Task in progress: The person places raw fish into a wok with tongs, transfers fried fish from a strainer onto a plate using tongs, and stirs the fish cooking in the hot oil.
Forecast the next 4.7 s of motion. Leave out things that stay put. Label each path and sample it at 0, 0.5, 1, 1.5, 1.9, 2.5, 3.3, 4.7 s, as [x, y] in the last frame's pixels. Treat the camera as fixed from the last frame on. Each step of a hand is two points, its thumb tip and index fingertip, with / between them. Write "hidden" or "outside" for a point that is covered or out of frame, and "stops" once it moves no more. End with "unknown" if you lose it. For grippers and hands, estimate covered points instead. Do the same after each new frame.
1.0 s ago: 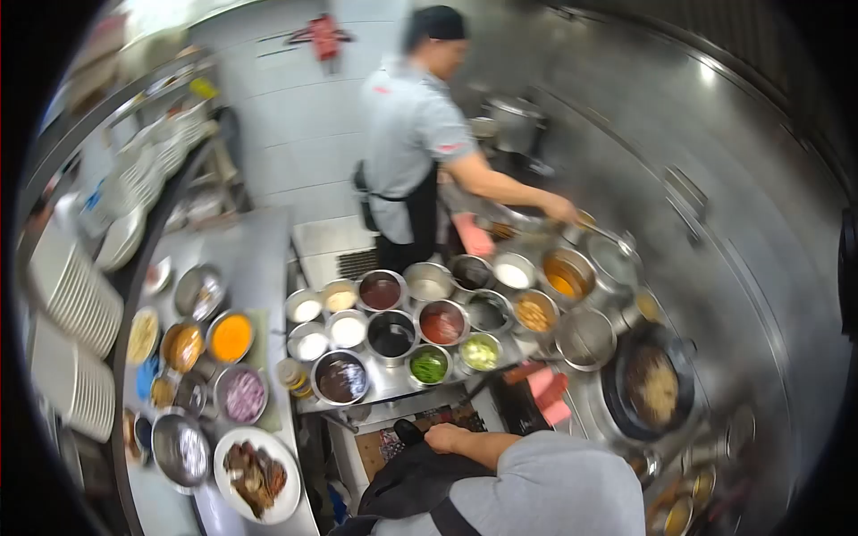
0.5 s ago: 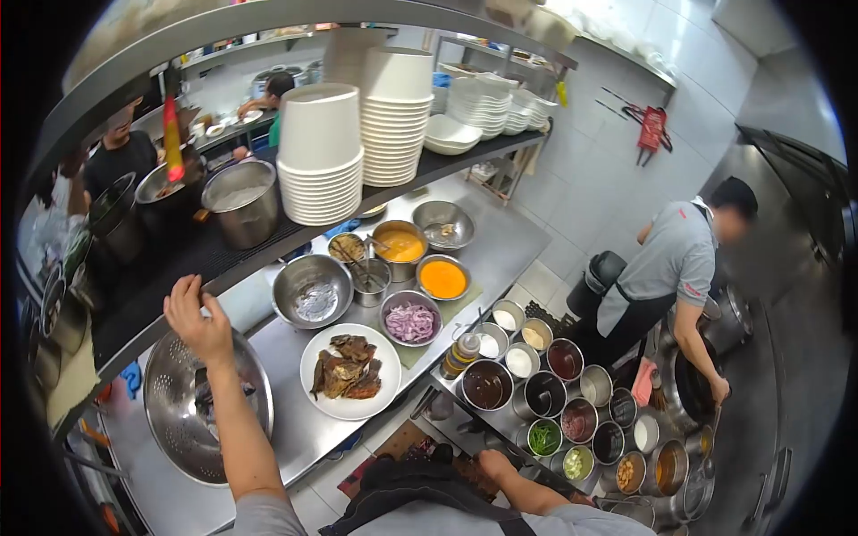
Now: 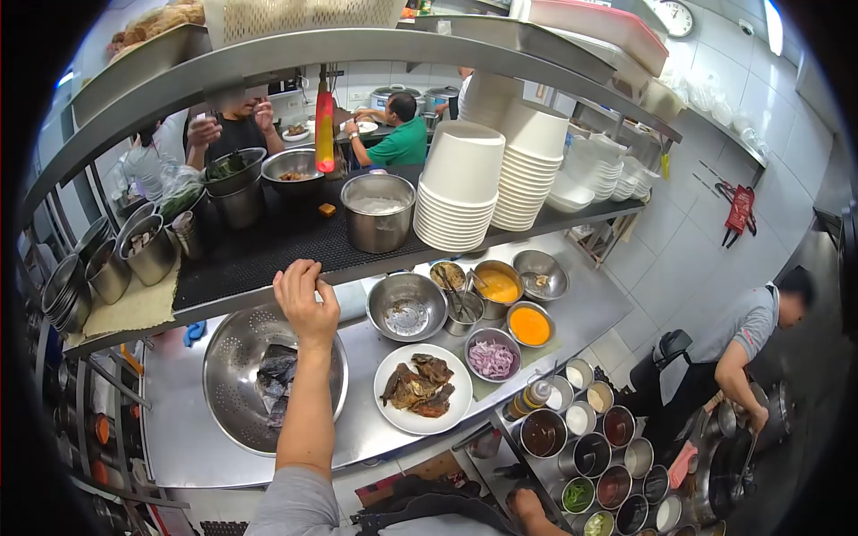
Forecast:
left hand: [317, 282]/[317, 268] [319, 282]/[320, 268] [319, 281]/[321, 268] [320, 283]/[322, 268] [319, 282]/[321, 268] [319, 285]/[322, 273] [434, 464]/[427, 459] [471, 472]/[475, 472]
right hand: [509, 501]/[509, 499] [510, 501]/[509, 500] [509, 499]/[509, 500] [509, 502]/[509, 502] [508, 505]/[510, 502] [511, 504]/[511, 502] [513, 506]/[514, 503] outside

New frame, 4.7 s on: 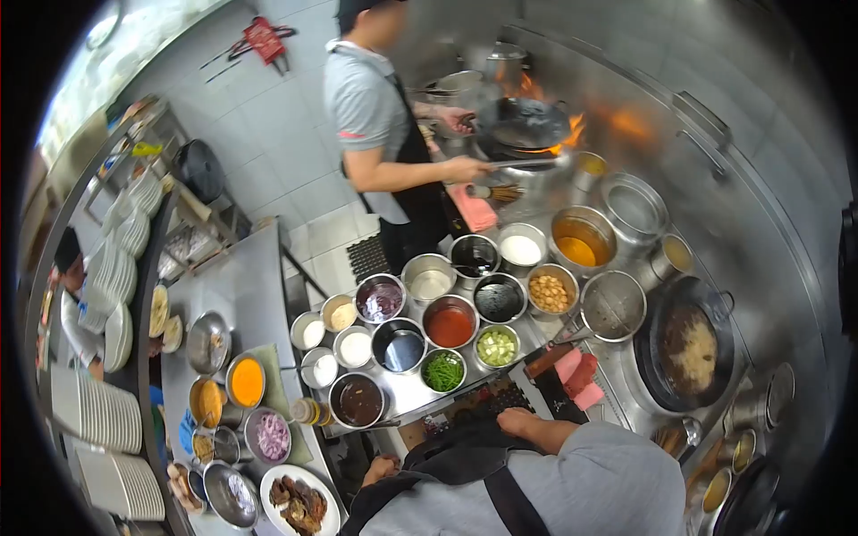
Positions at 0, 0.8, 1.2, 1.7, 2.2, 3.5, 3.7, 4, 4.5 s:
wire mesh skimmer: [590, 319] [590, 319] [590, 319] [588, 322] [592, 316] [627, 420] [634, 415] [635, 414] [632, 425]
left hand: [395, 464]/[397, 459] [434, 446]/[437, 443] [467, 426]/[467, 427] [560, 363]/[555, 359] [573, 345]/[564, 338] [538, 446]/[542, 432] [441, 434]/[434, 425] [411, 452]/[405, 446] [463, 423]/[462, 416]
right hand: [509, 428]/[509, 428] [548, 480]/[549, 481] [571, 482]/[571, 482] [592, 454]/[592, 453] [607, 473]/[606, 468] [625, 438]/[619, 438] [625, 437]/[619, 439] [621, 439]/[626, 438] [572, 448]/[575, 443]

